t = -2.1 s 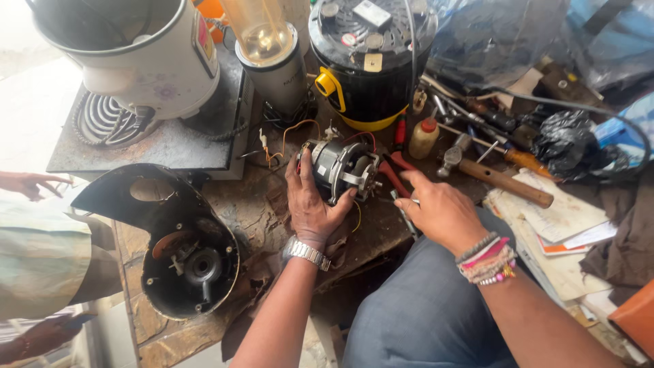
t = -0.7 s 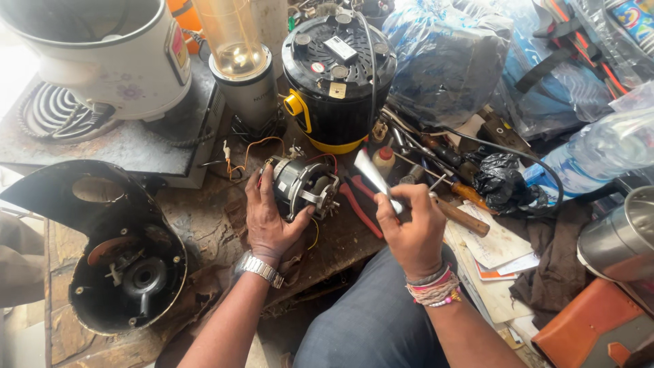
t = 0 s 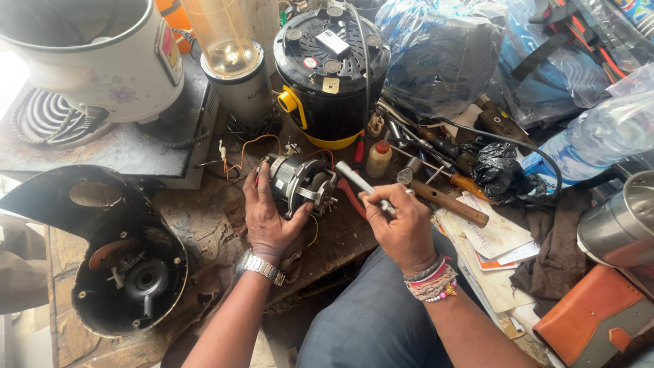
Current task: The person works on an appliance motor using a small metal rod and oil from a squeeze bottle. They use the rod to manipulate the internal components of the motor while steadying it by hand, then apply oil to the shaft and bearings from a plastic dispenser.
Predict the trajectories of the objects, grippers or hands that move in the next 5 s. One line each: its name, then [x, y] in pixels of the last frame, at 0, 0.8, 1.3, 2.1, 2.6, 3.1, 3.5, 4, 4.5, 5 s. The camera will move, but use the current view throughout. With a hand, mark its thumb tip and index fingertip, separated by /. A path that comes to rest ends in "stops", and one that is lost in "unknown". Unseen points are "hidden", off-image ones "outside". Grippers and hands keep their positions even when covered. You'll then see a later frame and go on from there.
silver T-handle socket wrench: [370, 191] [342, 190] [340, 190] [348, 191] [339, 188] [343, 191] [345, 191] [341, 194] [341, 193] [336, 191]
right hand: [365, 196]/[374, 196] [349, 199]/[348, 191] [345, 195]/[362, 166] [357, 200]/[355, 186] [353, 197]/[353, 181] [351, 206]/[348, 183] [348, 198]/[361, 176] [345, 204]/[346, 181] [347, 197]/[369, 156] [340, 202]/[345, 184]

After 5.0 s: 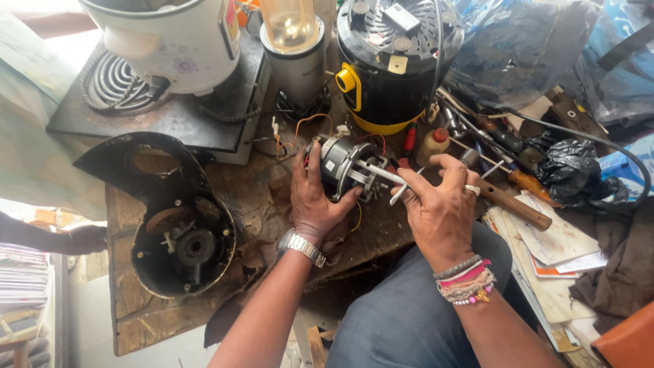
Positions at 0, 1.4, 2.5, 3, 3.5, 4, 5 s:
right hand: [398, 190]/[406, 172] [408, 191]/[408, 166] [395, 188]/[405, 168] [406, 191]/[408, 158] [414, 175]/[435, 145] [408, 188]/[413, 170] [415, 179]/[436, 144]

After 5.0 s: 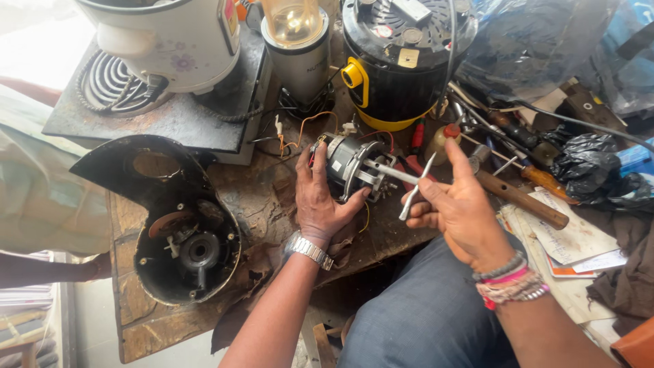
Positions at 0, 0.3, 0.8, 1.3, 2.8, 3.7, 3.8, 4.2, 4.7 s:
right hand: [424, 180]/[445, 142] [413, 197]/[416, 167] [425, 207]/[441, 143] [409, 192]/[419, 165] [421, 187]/[430, 157] [409, 187]/[412, 173] [412, 179]/[418, 158] [416, 206]/[401, 168] [417, 195]/[419, 154]

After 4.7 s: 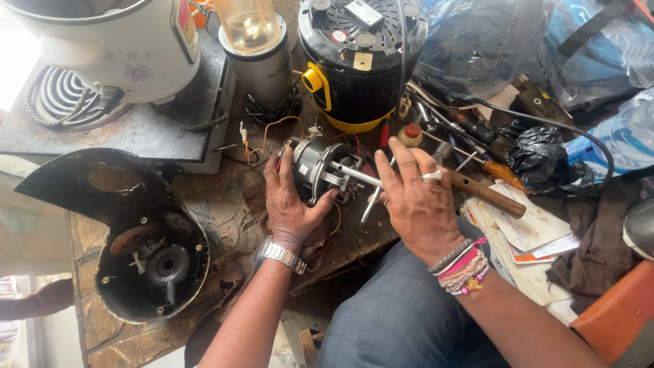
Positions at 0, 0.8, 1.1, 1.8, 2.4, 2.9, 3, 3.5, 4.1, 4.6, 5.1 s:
small metal electric motor with wires: [321, 169] [325, 165] [312, 146] [312, 149] [310, 146] stops
silver T-handle socket wrench: [368, 180] [392, 173] [382, 180] [358, 179] [357, 181] [359, 185] [360, 182] [347, 190] [353, 178] stops
left hand: [335, 192]/[286, 146] [338, 182]/[295, 140] [305, 141]/[280, 124] [304, 150]/[281, 127] [303, 147]/[278, 124] [301, 146]/[277, 125] [303, 146]/[281, 125] [300, 144]/[279, 123] stops
right hand: [381, 192]/[380, 152] [402, 181]/[406, 170] [395, 190]/[395, 177] [369, 185]/[367, 174] [359, 182]/[373, 128] [372, 223]/[372, 201] [357, 249]/[353, 221] [383, 199]/[384, 146] [345, 193]/[356, 147] [341, 202]/[352, 152] [353, 215]/[358, 165]

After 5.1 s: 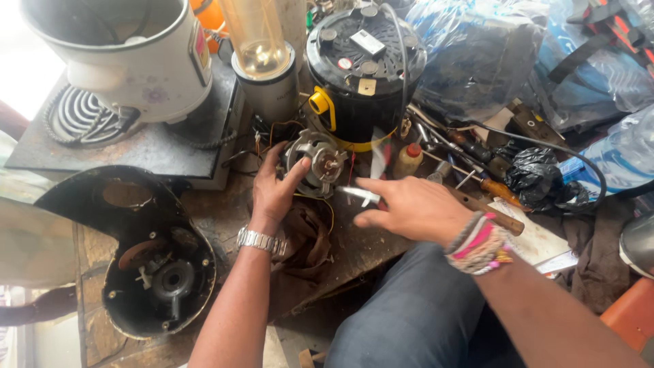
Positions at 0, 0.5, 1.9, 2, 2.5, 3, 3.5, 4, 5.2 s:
right hand: [360, 231]/[364, 183] [363, 222]/[372, 172] [358, 215]/[372, 188] [360, 212]/[374, 183] [352, 223]/[356, 169] [364, 225]/[365, 188] [363, 206]/[368, 183] [362, 209]/[358, 185] [359, 205]/[347, 186]

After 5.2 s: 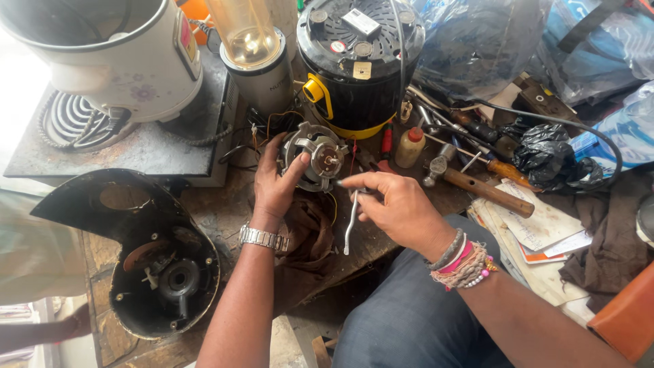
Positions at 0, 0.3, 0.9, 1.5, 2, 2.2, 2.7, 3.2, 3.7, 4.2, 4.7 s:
right hand: [357, 199]/[345, 179] [357, 196]/[359, 175] [355, 212]/[353, 171] [351, 200]/[340, 174] [352, 199]/[354, 173] [350, 201]/[351, 145] [357, 199]/[349, 142] [366, 203]/[348, 183] [350, 192]/[364, 143] [356, 200]/[359, 176] [366, 204]/[345, 183]

